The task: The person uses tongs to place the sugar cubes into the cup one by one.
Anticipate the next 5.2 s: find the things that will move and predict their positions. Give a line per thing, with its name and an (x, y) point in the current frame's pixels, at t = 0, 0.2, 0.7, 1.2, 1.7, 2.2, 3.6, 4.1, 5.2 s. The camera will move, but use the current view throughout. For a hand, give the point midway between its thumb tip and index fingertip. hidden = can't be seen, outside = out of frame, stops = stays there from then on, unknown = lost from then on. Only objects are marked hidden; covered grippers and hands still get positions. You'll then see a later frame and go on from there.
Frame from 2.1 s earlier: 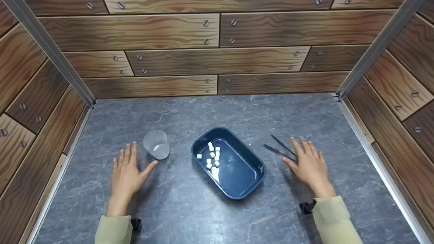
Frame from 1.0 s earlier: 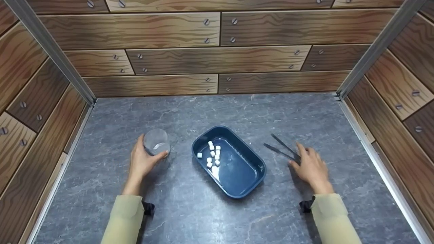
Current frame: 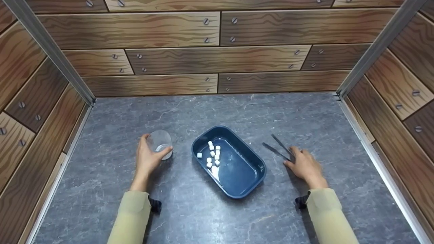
clear plastic cup: (159, 144) (160, 144) (167, 146) stops
black tongs: (283, 150) (283, 150) (282, 150) (281, 151) (283, 152) (284, 149) (254, 149) (239, 162) (233, 164)
left hand: (168, 143) (169, 143) (176, 145) stops
right hand: (292, 156) (292, 157) (291, 158) (291, 159) (295, 164) (297, 162) (266, 159) (255, 169) (249, 171)

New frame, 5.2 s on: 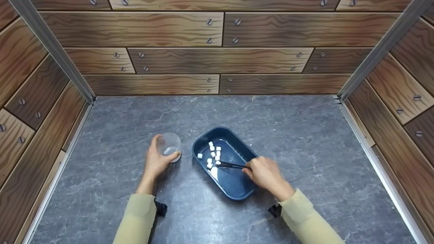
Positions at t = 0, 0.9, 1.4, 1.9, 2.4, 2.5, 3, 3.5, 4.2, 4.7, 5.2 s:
black tongs: (234, 165) (235, 160) (232, 151) (212, 142) (193, 140) (191, 140) (188, 140) (196, 134) (218, 142) (222, 152) (227, 163)
white sugar cube: (218, 163) (219, 155) (215, 145) (195, 137) (176, 136) (175, 137) hidden hidden hidden hidden hidden
right hand: (250, 172) (250, 169) (246, 161) (230, 153) (212, 149) (209, 148) (206, 148) (214, 146) (233, 152) (239, 159) (243, 168)

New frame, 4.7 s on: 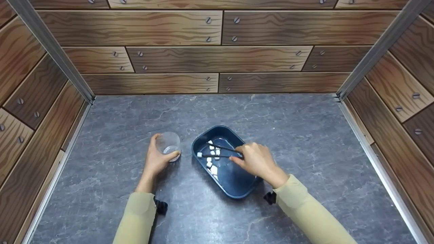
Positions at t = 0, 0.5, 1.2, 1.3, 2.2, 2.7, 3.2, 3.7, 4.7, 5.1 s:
black tongs: (222, 151) (227, 161) (228, 165) (228, 165) (226, 164) (226, 164) (226, 163) (229, 160) (227, 148) (212, 140)
white sugar cube: (209, 164) (209, 164) (209, 164) (209, 164) (209, 164) (209, 164) (209, 163) (211, 159) (209, 146) (195, 136)
right hand: (238, 157) (242, 167) (243, 170) (242, 170) (239, 168) (239, 169) (240, 168) (243, 164) (242, 154) (230, 148)

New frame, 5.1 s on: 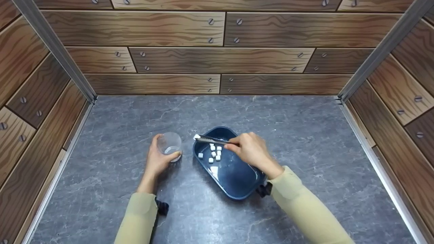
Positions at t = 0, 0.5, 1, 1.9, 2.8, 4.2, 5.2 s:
black tongs: (214, 141) (197, 137) (190, 138) (216, 141) (226, 156) stops
white sugar cube: (197, 137) (180, 134) hidden hidden hidden hidden hidden
right hand: (231, 149) (214, 145) (207, 147) (232, 147) (241, 163) stops

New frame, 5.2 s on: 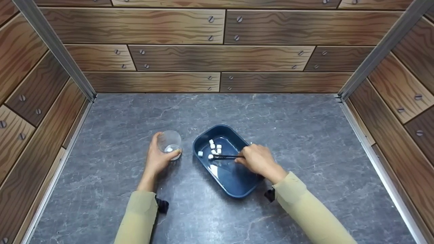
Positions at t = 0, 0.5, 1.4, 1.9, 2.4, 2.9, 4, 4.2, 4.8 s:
black tongs: (227, 157) (230, 149) (218, 139) (204, 135) (195, 137) (191, 137) (217, 140) (217, 143) (219, 150)
white sugar cube: (211, 157) (213, 147) (201, 137) (187, 132) (177, 134) hidden (176, 147) stops
right hand: (243, 164) (245, 156) (236, 148) (225, 145) (215, 147) (209, 146) (233, 146) (234, 148) (236, 157)

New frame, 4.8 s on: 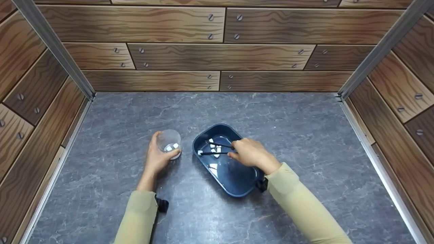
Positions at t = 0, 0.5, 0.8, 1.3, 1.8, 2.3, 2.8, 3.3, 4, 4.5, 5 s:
white sugar cube: (200, 152) (200, 152) (200, 152) (200, 152) (200, 152) (200, 153) (200, 153) (199, 154) (203, 149) (207, 145) (204, 139)

